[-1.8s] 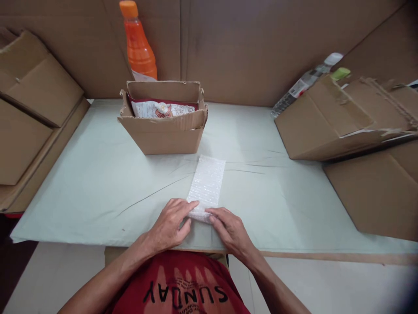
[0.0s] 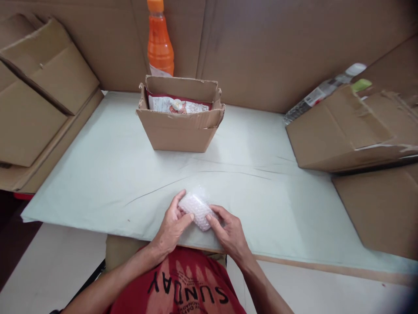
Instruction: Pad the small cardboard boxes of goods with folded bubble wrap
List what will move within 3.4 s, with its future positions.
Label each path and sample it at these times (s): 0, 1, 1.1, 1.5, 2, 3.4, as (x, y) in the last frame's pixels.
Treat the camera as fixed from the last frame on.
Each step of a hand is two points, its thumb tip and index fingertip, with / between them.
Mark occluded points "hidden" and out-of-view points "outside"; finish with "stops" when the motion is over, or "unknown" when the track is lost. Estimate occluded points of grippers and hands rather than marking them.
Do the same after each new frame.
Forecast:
cardboard box with white snack packets: (180, 117) (180, 117) (180, 117) (178, 110) (173, 104) (212, 162)
bubble wrap sheet: (197, 208) (218, 174) (230, 149) (180, 107) (178, 117) (203, 164)
left hand: (195, 211)/(185, 191) (159, 136)/(154, 102) (156, 126)/(153, 93) (155, 137)/(159, 117) (155, 129)/(154, 105) (163, 174)/(158, 165)
right hand: (209, 214)/(206, 209) (230, 179)/(229, 173) (244, 156)/(244, 150) (193, 105)/(193, 106) (186, 115)/(188, 115) (234, 206)/(252, 164)

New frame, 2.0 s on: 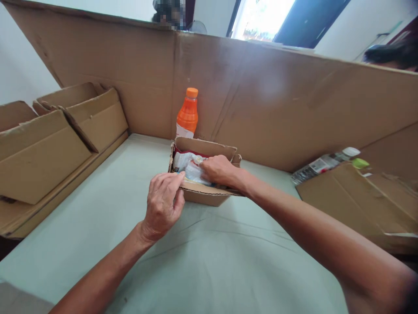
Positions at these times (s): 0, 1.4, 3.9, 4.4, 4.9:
cardboard box with white snack packets: (205, 176) (227, 236) hidden (373, 283) (373, 283)
bubble wrap sheet: (196, 172) (220, 229) hidden hidden hidden
cardboard box with red and yellow snack packets: (38, 155) (38, 155) (3, 158) (158, 234) (174, 220)
left hand: (179, 189)/(187, 173) (177, 239)/(170, 222) outside (107, 256)/(132, 243) (133, 239)/(129, 210)
right hand: (204, 171)/(204, 170) (263, 304)/(273, 237) unknown

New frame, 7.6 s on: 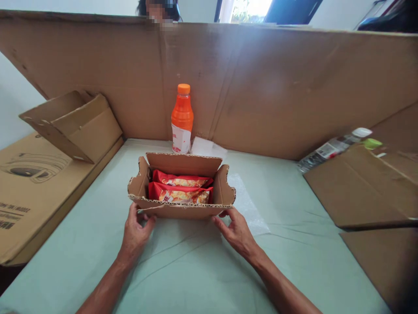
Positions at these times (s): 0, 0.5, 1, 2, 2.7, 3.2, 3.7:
cardboard box with red and yellow snack packets: (182, 189) (187, 181) stops
bubble wrap sheet: (247, 202) (247, 202) (243, 218) (232, 267) (220, 282) (219, 306) (220, 294)
left hand: (155, 214)/(146, 203) (153, 222)/(140, 201) (175, 275)/(179, 253) (216, 284)/(216, 250) (202, 285)/(205, 255) (201, 304)/(197, 254) (196, 276)/(197, 245)
right hand: (214, 214)/(214, 209) (254, 231)/(242, 216) (252, 240)/(242, 234) (237, 298)/(224, 283) (229, 284)/(224, 260) (225, 304)/(223, 290) (231, 284)/(227, 268)

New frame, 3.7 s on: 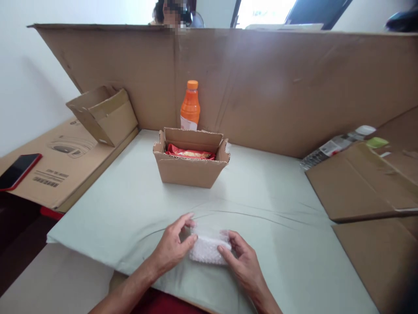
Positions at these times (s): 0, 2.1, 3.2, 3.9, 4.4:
cardboard box with red and yellow snack packets: (191, 160) (187, 156) (242, 201) (259, 186) (326, 185)
bubble wrap sheet: (209, 247) (202, 163) (251, 217) stops
left hand: (191, 233)/(194, 213) (164, 178)/(167, 163) (193, 197)/(189, 180) (238, 212)/(231, 188) (292, 207)/(293, 183)
right hand: (219, 244)/(219, 235) (211, 160)/(202, 158) (260, 250)/(279, 230) (267, 222)/(309, 203) unknown

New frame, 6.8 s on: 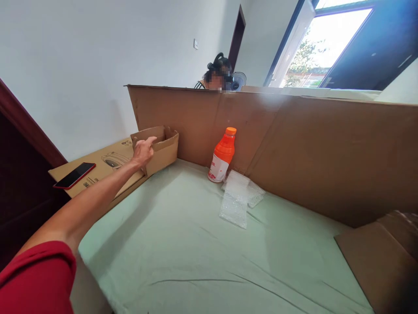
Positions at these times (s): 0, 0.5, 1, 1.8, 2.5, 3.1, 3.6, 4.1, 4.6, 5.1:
cardboard box with red and white snack packets: (158, 150) (175, 211) (168, 231) (166, 222) (183, 201) stops
bubble wrap sheet: (255, 194) (255, 194) (255, 194) (255, 194) (255, 194) (252, 191) (258, 182) (290, 208) (262, 204) (257, 204)
left hand: (151, 149)/(156, 139) (141, 217)/(158, 204) (126, 261)/(146, 252) (150, 247)/(144, 228) (171, 221)/(162, 207) (170, 220)/(163, 210) (171, 220)/(163, 208) (171, 221)/(163, 207) (170, 220)/(163, 210) (170, 221)/(162, 211)

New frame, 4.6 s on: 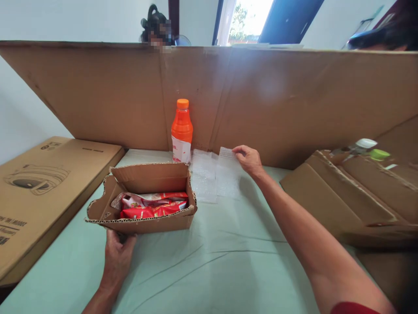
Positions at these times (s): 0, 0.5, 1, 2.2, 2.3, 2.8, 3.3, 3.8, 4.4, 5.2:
cardboard box with red and white snack packets: (146, 201) (146, 200) (150, 201) (143, 210) stops
bubble wrap sheet: (204, 178) (204, 177) (207, 182) (212, 271) (211, 273) (211, 299) (211, 289) (207, 312) outside (207, 290)
left hand: (137, 228)/(125, 219) (137, 229)/(125, 220) (136, 229)/(124, 216) (196, 296)/(192, 257) (197, 304)/(194, 267) outside/(197, 288) (196, 306)/(197, 274) outside/(193, 281) outside/(176, 275) (130, 273)/(117, 251)
right hand: (238, 154)/(232, 152) (207, 207)/(201, 202) (219, 207)/(212, 206) outside/(214, 308) outside/(213, 304) outside outside/(214, 310) outside/(220, 311) outside/(210, 309) (223, 287)/(220, 284)

